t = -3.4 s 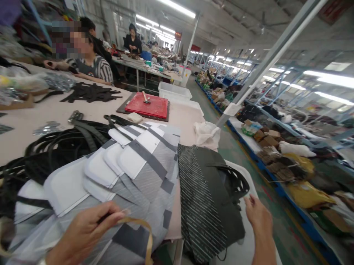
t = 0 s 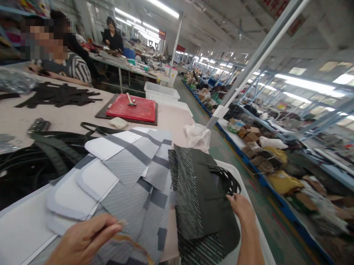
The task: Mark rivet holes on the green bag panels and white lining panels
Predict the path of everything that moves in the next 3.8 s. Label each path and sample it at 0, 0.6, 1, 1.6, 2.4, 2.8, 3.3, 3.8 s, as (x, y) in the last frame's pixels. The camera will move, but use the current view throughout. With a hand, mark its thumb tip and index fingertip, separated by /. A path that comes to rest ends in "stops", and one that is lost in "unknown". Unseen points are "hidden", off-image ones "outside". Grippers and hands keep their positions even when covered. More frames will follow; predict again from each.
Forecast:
tan tape strip: (133, 243) (115, 239) (105, 215) (85, 214) hidden hidden hidden hidden
green bag panel with white lining: (200, 193) (194, 185) stops
green bag panel with white lining: (108, 188) (108, 188) (108, 188) (114, 186) (133, 184) stops
left hand: (119, 227)/(116, 232) (118, 215)/(116, 218) (112, 190)/(110, 202) (88, 193)/(95, 198) (89, 225)/(95, 227) (102, 203)/(106, 204) (101, 200)/(106, 202) (100, 202)/(104, 205)
right hand: (226, 187)/(229, 194) (127, 213)/(120, 218) (127, 175)/(124, 180) (111, 167)/(104, 154) (106, 218)/(103, 212) (143, 162)/(144, 165) (141, 166)/(140, 167) (143, 166)/(148, 162)

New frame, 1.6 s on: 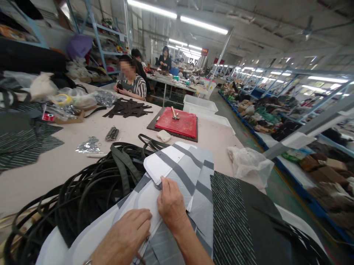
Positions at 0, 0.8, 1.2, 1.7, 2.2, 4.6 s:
green bag panel with white lining: (160, 213) (177, 217) (177, 217) (177, 217) (177, 217) outside
left hand: (145, 227)/(149, 235) outside (156, 246)/(158, 246) (155, 242)/(158, 244) (153, 242)/(155, 246) unknown
right hand: (163, 193)/(159, 177) outside/(155, 258) (192, 193)/(190, 195) (186, 193)/(185, 195) (188, 195)/(191, 189) outside

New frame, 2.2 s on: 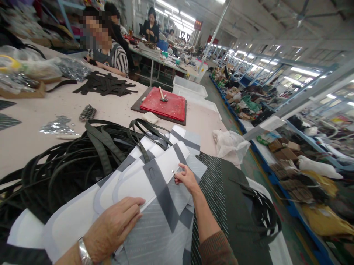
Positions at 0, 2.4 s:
green bag panel with white lining: (163, 191) (248, 235)
right hand: (174, 173)/(177, 168) (303, 230)/(291, 226)

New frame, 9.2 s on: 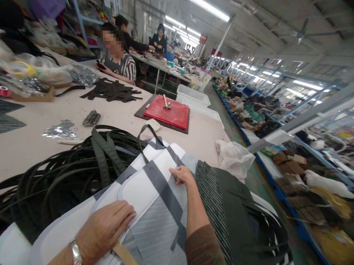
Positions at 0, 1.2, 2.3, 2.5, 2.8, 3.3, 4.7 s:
tan tape strip: (124, 254) hidden outside outside outside (123, 246) (124, 254)
green bag panel with white lining: (158, 195) (249, 251) (226, 228) stops
right hand: (171, 169)/(172, 171) (309, 236)/(297, 236) outside outside (130, 246)/(123, 250) (163, 166)/(163, 169) (172, 159)/(171, 164)

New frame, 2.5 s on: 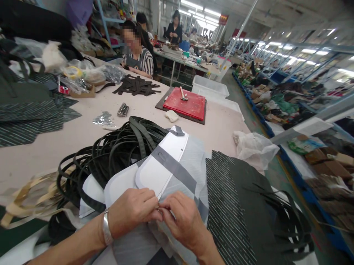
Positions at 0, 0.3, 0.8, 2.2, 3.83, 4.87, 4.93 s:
tan tape strip: (161, 232) (154, 208) (158, 197) (159, 203) (170, 256) outside outside
green bag panel with white lining: (174, 169) (174, 169) (174, 169) (174, 169) (246, 225) (248, 222) (248, 222)
left hand: (164, 215)/(152, 210) (161, 191)/(155, 197) (160, 174)/(158, 181) (158, 175)/(157, 180) (167, 260)/(150, 259) (175, 256)/outside (175, 248)/(172, 255)
right hand: (163, 209)/(161, 212) (165, 194)/(160, 196) (184, 147)/(184, 151) (191, 143)/(190, 149) (318, 257)/(318, 263) (188, 229)/(183, 232) (193, 209)/(189, 211)

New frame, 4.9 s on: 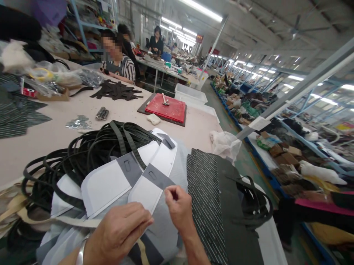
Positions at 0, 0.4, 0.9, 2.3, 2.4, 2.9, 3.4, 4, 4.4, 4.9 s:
tan tape strip: (142, 250) (139, 225) (136, 219) (149, 248) (150, 251) outside (120, 246) (105, 222) (102, 227) (119, 241)
green bag panel with white lining: (160, 188) (160, 188) (160, 188) (219, 211) (219, 204) stops
green bag panel with white lining: (122, 184) (122, 184) (122, 184) (122, 184) (122, 184) (122, 184) (122, 184) (122, 184) (122, 184) (136, 189)
left hand: (148, 216)/(146, 225) (136, 196)/(139, 196) (135, 195)/(139, 195) unknown
right hand: (168, 191)/(165, 194) (173, 161)/(173, 164) (170, 163)/(170, 165) (267, 212)/(266, 212) (262, 222)/(262, 221) (152, 231)/(147, 230) (143, 202)/(138, 207) (155, 163)/(156, 165) (157, 160)/(162, 162) (131, 149)/(134, 148)

